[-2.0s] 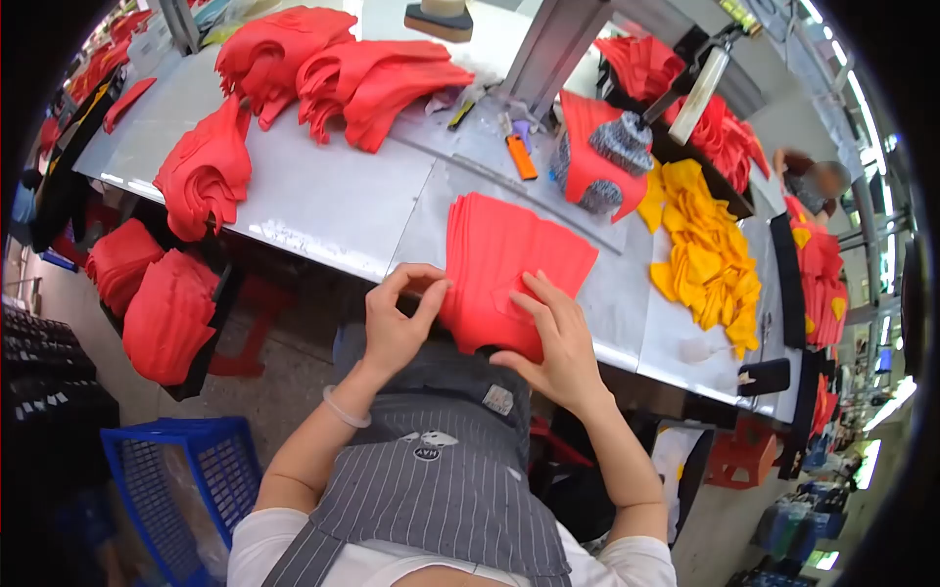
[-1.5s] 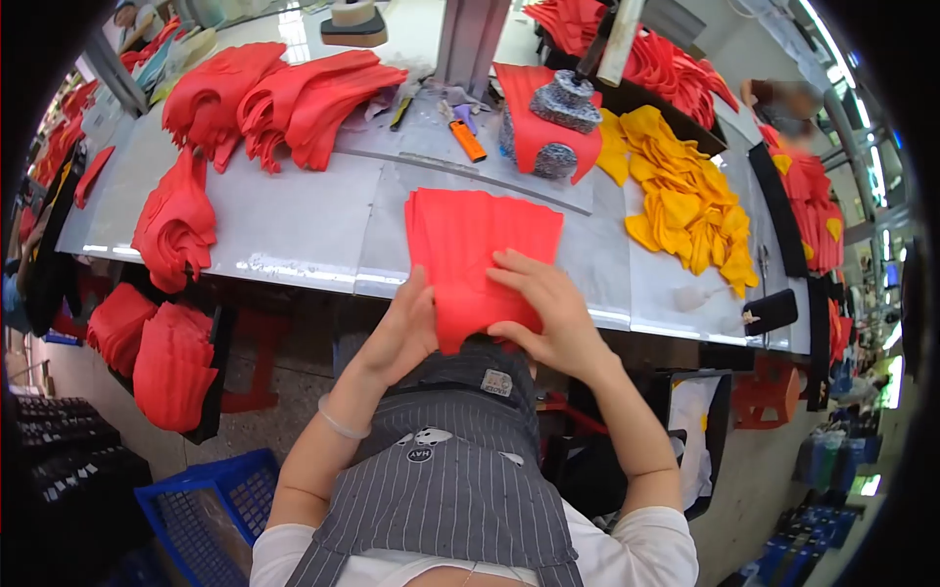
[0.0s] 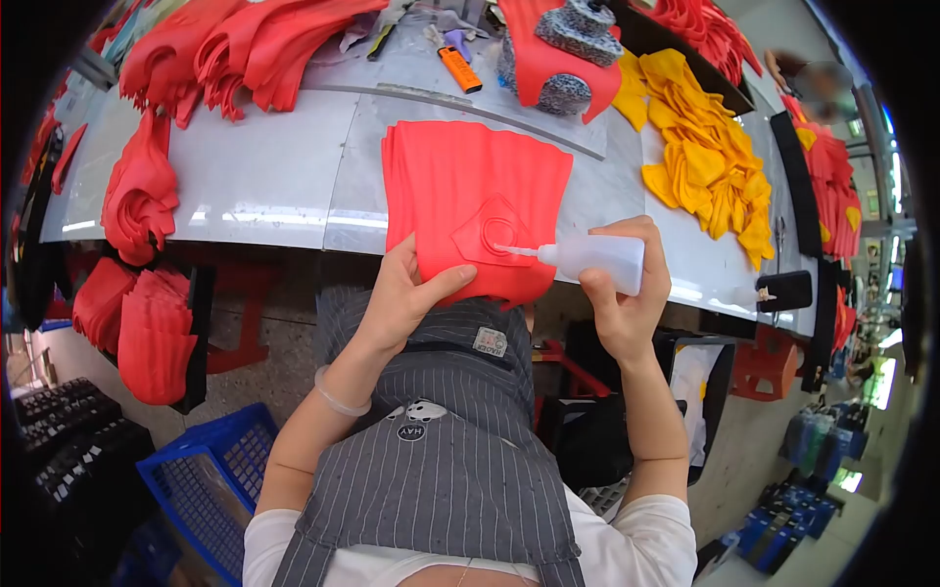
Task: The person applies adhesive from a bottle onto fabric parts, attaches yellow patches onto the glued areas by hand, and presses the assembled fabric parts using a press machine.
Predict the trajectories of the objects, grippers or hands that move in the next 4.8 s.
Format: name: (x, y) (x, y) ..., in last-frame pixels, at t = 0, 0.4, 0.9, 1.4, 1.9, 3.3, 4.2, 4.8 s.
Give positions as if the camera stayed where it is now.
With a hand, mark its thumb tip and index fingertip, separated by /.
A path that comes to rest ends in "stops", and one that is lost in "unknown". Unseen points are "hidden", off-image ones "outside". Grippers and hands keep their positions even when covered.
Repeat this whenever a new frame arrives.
translucent glue bottle: (595, 261) (575, 259) (572, 257) (573, 269) (576, 276) (723, 264) hidden hidden
right hand: (574, 261)/(598, 236) (539, 270)/(573, 236) (535, 272)/(571, 234) (532, 285)/(571, 243) (534, 293)/(575, 251) (711, 263)/(729, 257) (618, 78)/(620, 54) (637, 100)/(646, 84)

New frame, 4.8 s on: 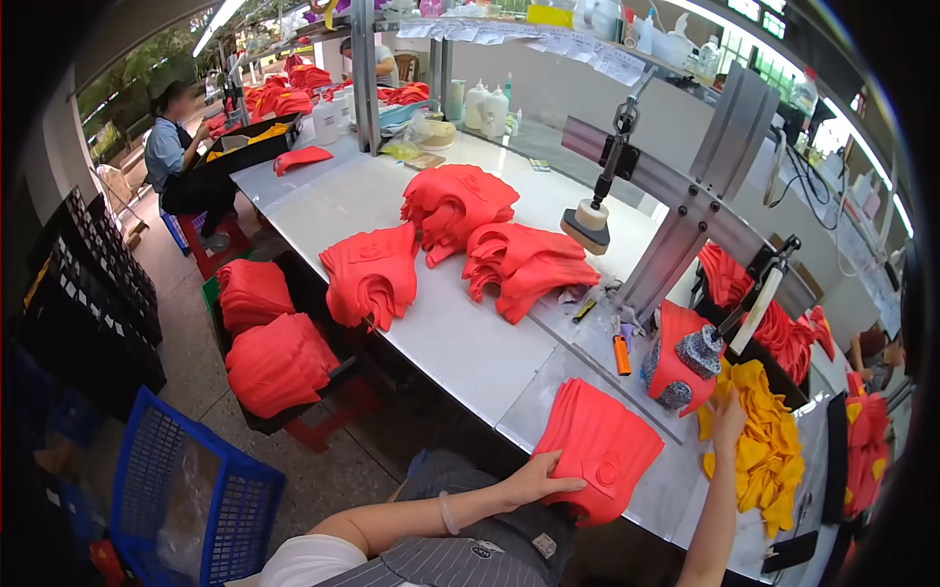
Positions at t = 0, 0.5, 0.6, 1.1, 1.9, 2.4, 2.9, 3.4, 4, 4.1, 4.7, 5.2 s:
yellow patch: hidden (689, 450) (673, 448) (626, 469) (608, 475) (613, 490) (606, 498) (614, 502) (601, 484) (600, 481) (585, 470) (555, 470)
red pleated fabric piece: (596, 448) (598, 453) (595, 454) (602, 456) (601, 454) (635, 454) (623, 461) (627, 461) (619, 448) (619, 447) (593, 437) (570, 431)
stack of red fabric pieces: (596, 445) (600, 445) (595, 446) (593, 451) (593, 447) hidden hidden hidden (619, 459) stops
press lever with white handle: (758, 308) (758, 308) (758, 308) (758, 308) (758, 308) (758, 308) (758, 308) (758, 308) (758, 308) (758, 308) (758, 308) (836, 221)
left hand: (584, 484)/(587, 462) (583, 475)/(588, 459) (580, 457)/(586, 451) (575, 464)/(590, 459) (587, 473)/(591, 462) (585, 484)/(596, 467) (580, 496)/(589, 468) (594, 504)/(605, 475) (587, 491)/(596, 455) (585, 488)/(593, 452) (573, 470)/(579, 437) (543, 474)/(552, 434)
right hand: (719, 402)/(729, 389) (698, 460)/(705, 443) (686, 457)/(693, 440) (637, 483)/(644, 460) (608, 494)/(625, 480) (630, 516)/(639, 489) (627, 515)/(632, 488) (629, 513)/(634, 486) (614, 500)/(626, 473) (609, 501)/(623, 472) (619, 473)/(641, 450) (851, 207)/(835, 205)

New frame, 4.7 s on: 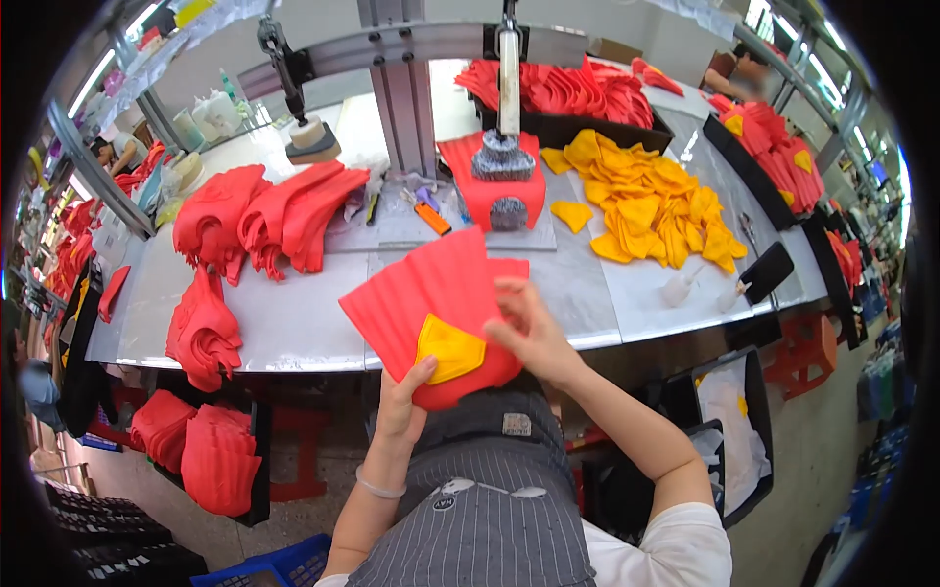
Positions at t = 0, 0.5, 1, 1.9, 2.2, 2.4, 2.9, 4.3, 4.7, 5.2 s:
yellow patch: (449, 349) (423, 370) (403, 367) (439, 363) (434, 361) (432, 361) (435, 358) (441, 340) (511, 203) (505, 166)
red pleated fabric piece: (430, 316) (405, 326) (395, 325) (426, 329) (431, 332) (430, 335) (433, 333) (437, 325) (499, 200) (497, 179)
red pleated fabric piece with yellow patch: (496, 185) (496, 185) (496, 185) (509, 202) (568, 205) (569, 219) (568, 218) hidden hidden hidden
press lever with white handle: (508, 84) outside outside outside outside outside outside hidden hidden hidden
left hand: (432, 360)/(421, 325) (408, 384)/(399, 339) (387, 379)/(384, 340) (428, 373)/(420, 341) (425, 368)/(419, 342) (427, 368)/(419, 341) (425, 363)/(420, 339) (415, 334)/(413, 321) (492, 205)/(483, 197) (494, 164)/(469, 164)
right hand: (485, 328)/(494, 290) outside (548, 152)/(567, 145) (545, 220)/(538, 207) (600, 229)/(590, 211) (605, 242)/(589, 228) (603, 248)/(585, 232) (544, 91)/(549, 83) (539, 228)/(543, 227) (525, 187)/(542, 173)

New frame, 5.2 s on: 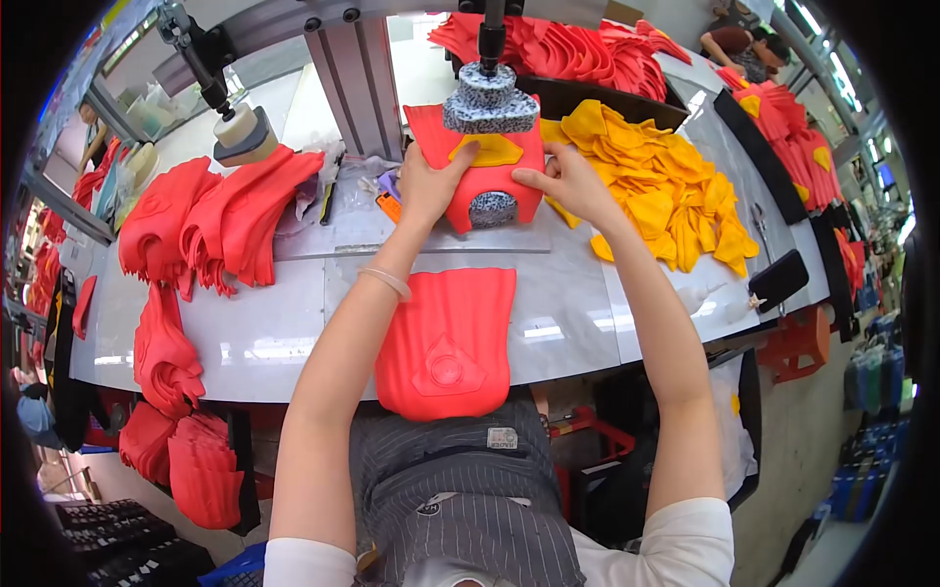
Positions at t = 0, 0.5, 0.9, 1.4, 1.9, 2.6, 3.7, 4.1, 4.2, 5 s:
press lever with white handle: hidden hidden hidden outside (521, 28) (482, 6) (484, 93) stops
left hand: (473, 147)/(443, 143) (476, 146)/(442, 137) (475, 151)/(443, 141) (419, 140)/(403, 131) (413, 112)/(434, 113) (329, 303)/(322, 285) (315, 399)/(300, 364) (422, 429)/(379, 381) (420, 436)/(374, 385) (416, 395)/(419, 361)
right hand: (514, 177)/(535, 156) (494, 181)/(527, 150) (494, 190)/(524, 149) outside (434, 22)/(454, 2) (457, 95)/(455, 98) (468, 187)/(474, 167) (445, 428)/(435, 362) (444, 426)/(436, 358) (696, 309)/(716, 307)

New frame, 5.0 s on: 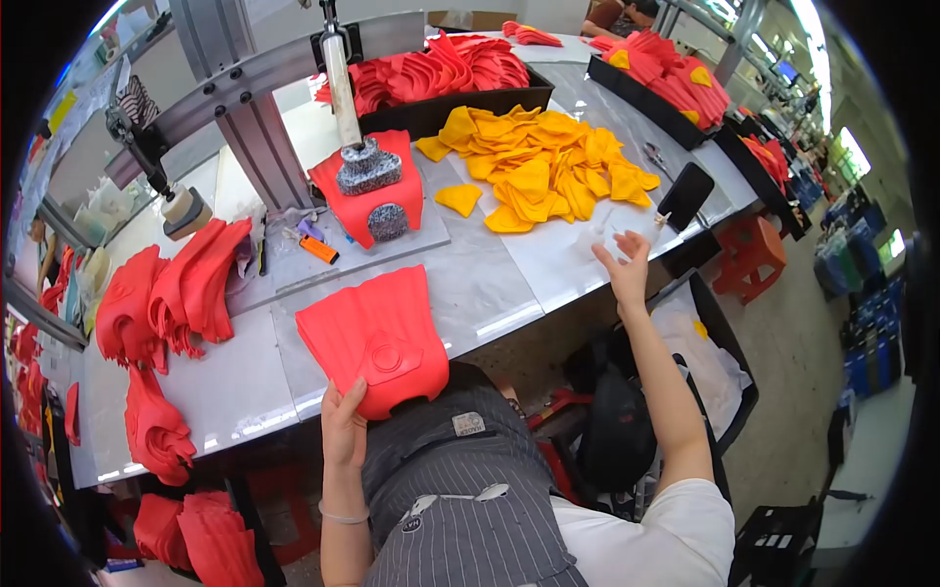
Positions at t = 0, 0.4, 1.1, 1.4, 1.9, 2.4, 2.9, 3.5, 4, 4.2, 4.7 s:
translucent glue bottle: (613, 242) (561, 235) (438, 338) (436, 344) (393, 339) (381, 342) (382, 343) (381, 344) (396, 351) (402, 348) (366, 313)
left hand: (360, 379)/(358, 354) (362, 394)/(356, 368) stops
right hand: (599, 243)/(619, 235) (553, 238)/(551, 233) (405, 366)/(415, 340) (399, 374)/(411, 347) (362, 374)/(374, 340) (352, 377)/(364, 343) (350, 377)/(363, 345) (352, 379)/(357, 340) (362, 383)/(375, 353) (366, 380)/(383, 351) (337, 338)/(352, 321)

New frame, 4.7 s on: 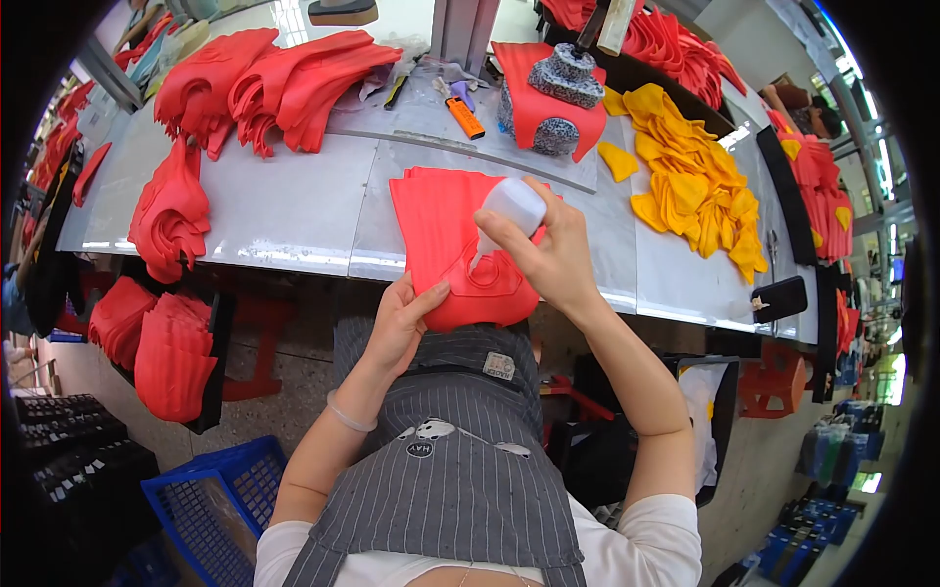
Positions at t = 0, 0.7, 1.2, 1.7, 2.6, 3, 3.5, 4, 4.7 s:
translucent glue bottle: (510, 211) (500, 193) (526, 219) (540, 301) (555, 299) (564, 288) (532, 335) (557, 298) (496, 350)
right hand: (480, 219)/(500, 211) (481, 184)/(484, 187) (500, 226)/(520, 217) (513, 310)/(535, 280) (523, 310)/(545, 287) (534, 297)/(559, 283) (509, 335)/(533, 314) (525, 307)/(549, 290) (506, 345)/(506, 339)

